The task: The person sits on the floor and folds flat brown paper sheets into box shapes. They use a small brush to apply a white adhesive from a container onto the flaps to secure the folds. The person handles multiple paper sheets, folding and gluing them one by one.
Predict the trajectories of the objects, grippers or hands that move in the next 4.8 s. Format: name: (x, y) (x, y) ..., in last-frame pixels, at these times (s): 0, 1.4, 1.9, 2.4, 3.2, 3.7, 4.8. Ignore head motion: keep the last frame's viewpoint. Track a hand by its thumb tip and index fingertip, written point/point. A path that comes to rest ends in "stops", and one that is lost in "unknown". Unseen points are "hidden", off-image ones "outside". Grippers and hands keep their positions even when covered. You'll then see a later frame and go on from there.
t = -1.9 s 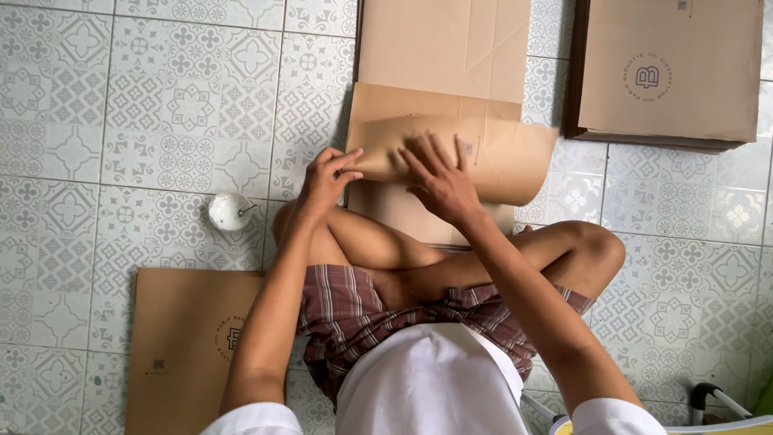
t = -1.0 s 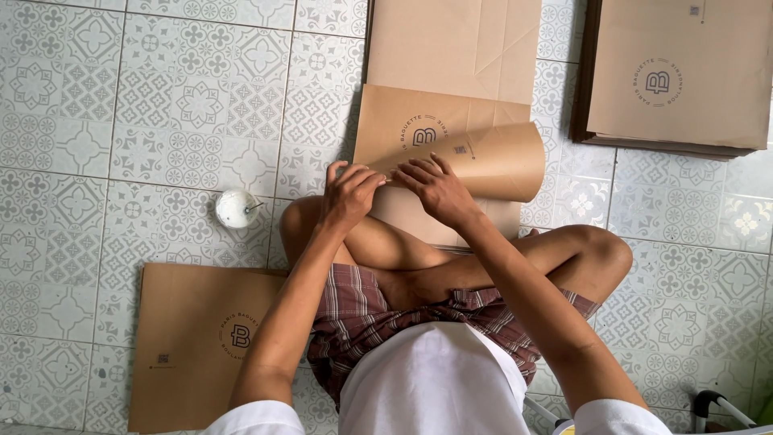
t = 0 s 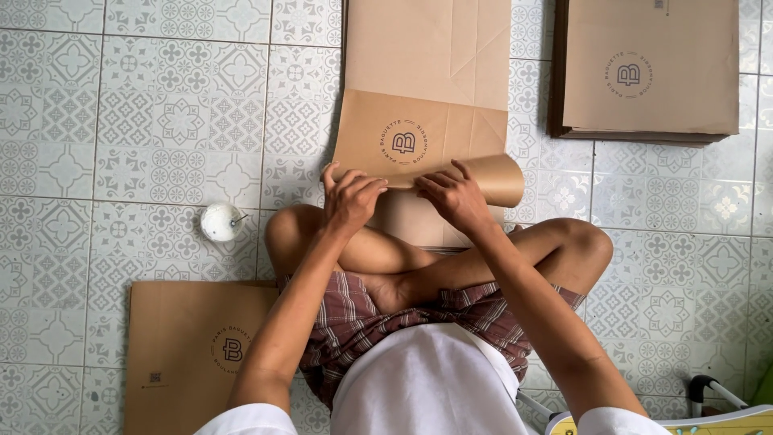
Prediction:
brown paper sheet with logo: (425, 147) (420, 145) (420, 143) (422, 145) (423, 137) (410, 127) (422, 124)
left hand: (384, 185)/(385, 183) (437, 195)/(440, 181) (452, 190)/(451, 193) (458, 197)/(468, 180) (440, 196)/(456, 186) (437, 205)/(446, 181) (360, 185)/(352, 161)
right hand: (420, 192)/(418, 181) (450, 196)/(450, 185) (463, 195)/(466, 181) (484, 192)/(487, 185) (489, 176)/(486, 188) (486, 180)/(503, 171) (453, 207)/(451, 168)

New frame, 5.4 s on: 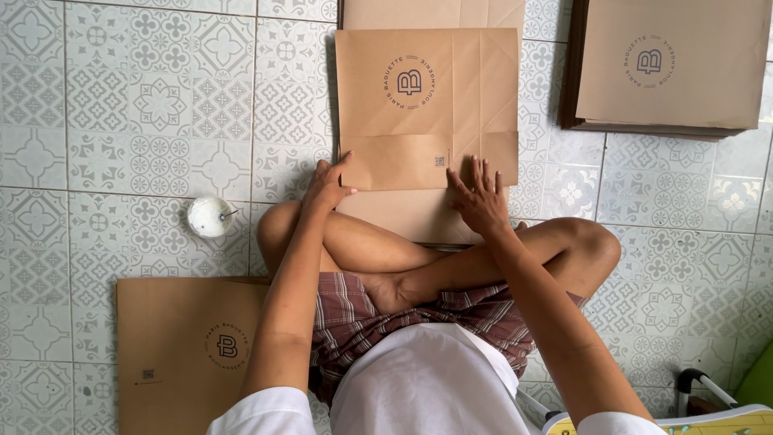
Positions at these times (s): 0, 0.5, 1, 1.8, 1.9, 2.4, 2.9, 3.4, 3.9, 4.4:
brown paper sheet with logo: (428, 111) (429, 106) (429, 106) (431, 106) (431, 106) (432, 106) (427, 105) (427, 98) stops
left hand: (355, 190)/(350, 153) (349, 180)/(343, 142) (368, 195)/(374, 154) (335, 201)/(312, 176) (331, 192)/(309, 176) (416, 214)/(403, 185) (376, 203)/(355, 176) (340, 179)/(332, 158) (321, 144)/(337, 163) (360, 169)/(349, 159)
right hand: (448, 204)/(450, 167) (450, 201)/(451, 164) (450, 201)/(450, 165) (452, 201)/(452, 165) (451, 201)/(452, 166) (452, 206)/(446, 166) (478, 233)/(487, 184) (503, 184)/(522, 167) (548, 152)/(519, 175) (525, 151)/(541, 152)

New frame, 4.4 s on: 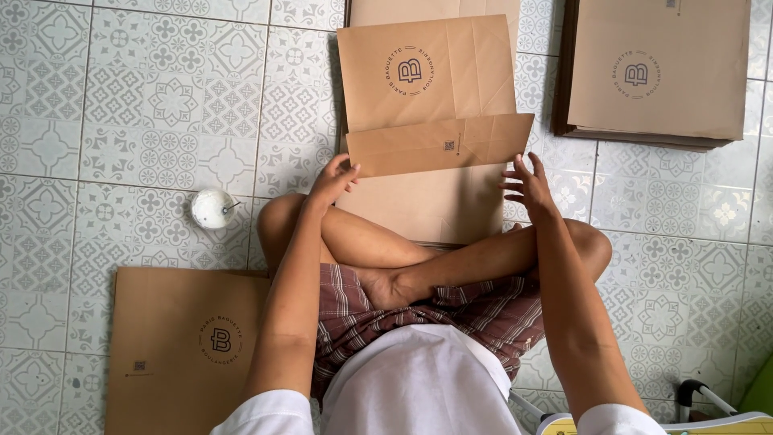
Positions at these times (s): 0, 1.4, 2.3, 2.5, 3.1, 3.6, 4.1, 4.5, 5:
brown paper sheet with logo: (430, 100) (423, 117) stops
white plastic glue cup: (211, 208) (211, 208) (216, 205) (228, 195) (373, 211) (423, 229) (425, 233) (411, 233) (418, 238)
small blue-tipped glue brush: (232, 207) (232, 207) (235, 205) (232, 197) (383, 222) (423, 217) (418, 226) (442, 235) (415, 230)
left hand: (360, 165)/(349, 156) (315, 198)/(310, 186) (187, 214)/(193, 210) (209, 218)/(201, 207) (345, 242)/(329, 196) (398, 269)/(381, 208) (398, 272)/(385, 213) (388, 273)/(371, 213) (400, 285)/(379, 223)
right hand: (518, 151)/(533, 155) (483, 205)/(498, 202) (228, 212)/(220, 181) (228, 201)/(223, 169) (392, 228)/(392, 224) (438, 235)/(439, 231) (438, 245)/(433, 241) (473, 244)/(474, 236) (430, 242)/(430, 238)

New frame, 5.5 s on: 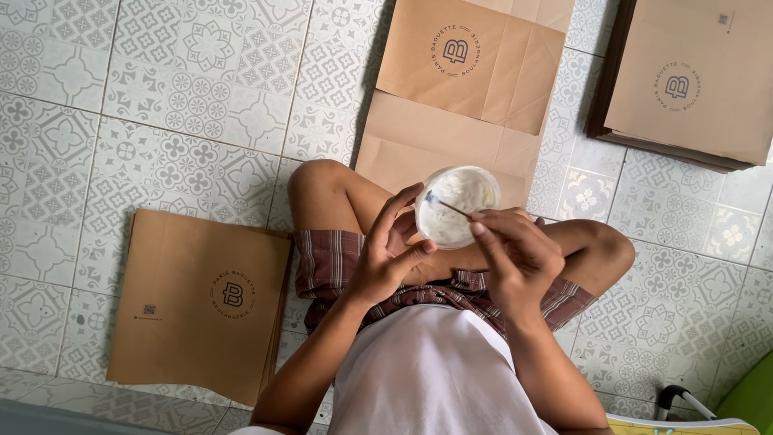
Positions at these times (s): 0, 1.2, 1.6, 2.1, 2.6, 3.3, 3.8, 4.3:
brown paper sheet with logo: (461, 99) (461, 99) (461, 99) (479, 105) (427, 147) (400, 194) stops
white plastic glue cup: (458, 207) (245, 179) stops
small blue-tipped glue brush: (452, 208) (470, 190) (485, 200) (512, 222) (513, 200) (488, 151) (479, 151) (477, 149)
left hand: (437, 250)/(420, 190) (226, 194)/(207, 191) (377, 105)/(357, 94) (416, 69)/(405, 78) (364, 172)/(360, 177) (339, 234)/(332, 231) (327, 231)/(330, 227) (323, 236)/(326, 231)
right hand: (471, 223)/(475, 220) (490, 199)/(487, 195) (506, 210)/(503, 206) (529, 234)/(526, 228) (532, 211)/(531, 206) (499, 157)/(500, 153) (488, 157)/(487, 153) (486, 155)/(484, 151)

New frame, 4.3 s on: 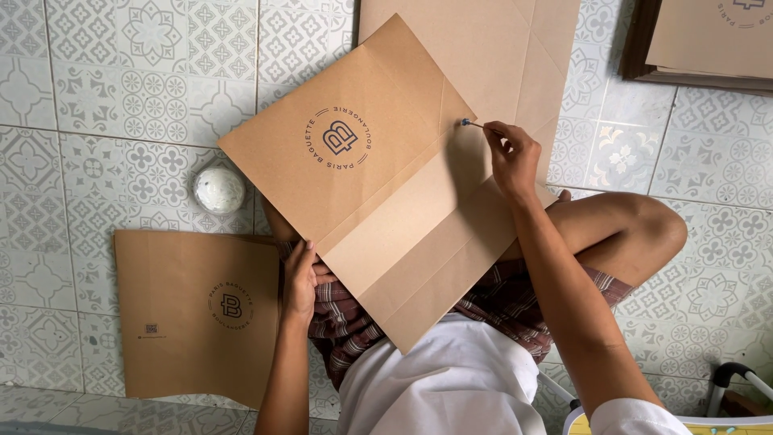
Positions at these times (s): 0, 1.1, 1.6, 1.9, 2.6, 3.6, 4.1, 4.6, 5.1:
small blue-tipped glue brush: (476, 124) (435, 159) (341, 252) (348, 239) (334, 256) (354, 240) (347, 247) (362, 230) (373, 218)
left hand: (309, 246)/(315, 236) (321, 243)/(331, 233) (317, 232)/(318, 226) (319, 231)/(319, 226) (320, 230)/(324, 226) stops
right hand: (488, 131)/(485, 126) (451, 164)/(450, 160) (358, 259)/(356, 253) (363, 250)/(357, 245) (352, 264)/(346, 259) (372, 253)/(367, 248) (366, 258)/(360, 254) (383, 241)/(379, 237) (391, 228)/(384, 225)

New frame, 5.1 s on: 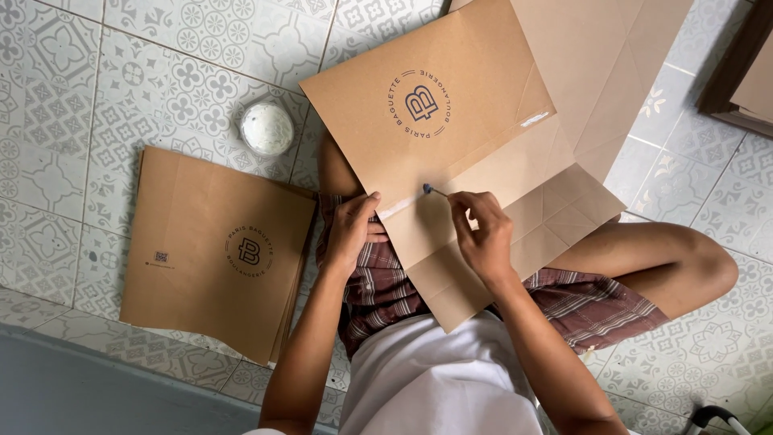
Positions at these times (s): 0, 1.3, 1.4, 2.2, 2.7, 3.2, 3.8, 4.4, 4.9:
small blue-tipped glue brush: (438, 192) (435, 194) (398, 219) (422, 198) (421, 199) (453, 179) (449, 183) (432, 191) (397, 215)
right hand: (455, 207)/(450, 202) (446, 208)/(444, 205) (411, 229)/(407, 229) (435, 210)/(431, 204) (437, 212)/(433, 206) (470, 182)/(470, 181) (461, 188)/(461, 185) (445, 199)/(445, 193) (405, 225)/(402, 219)

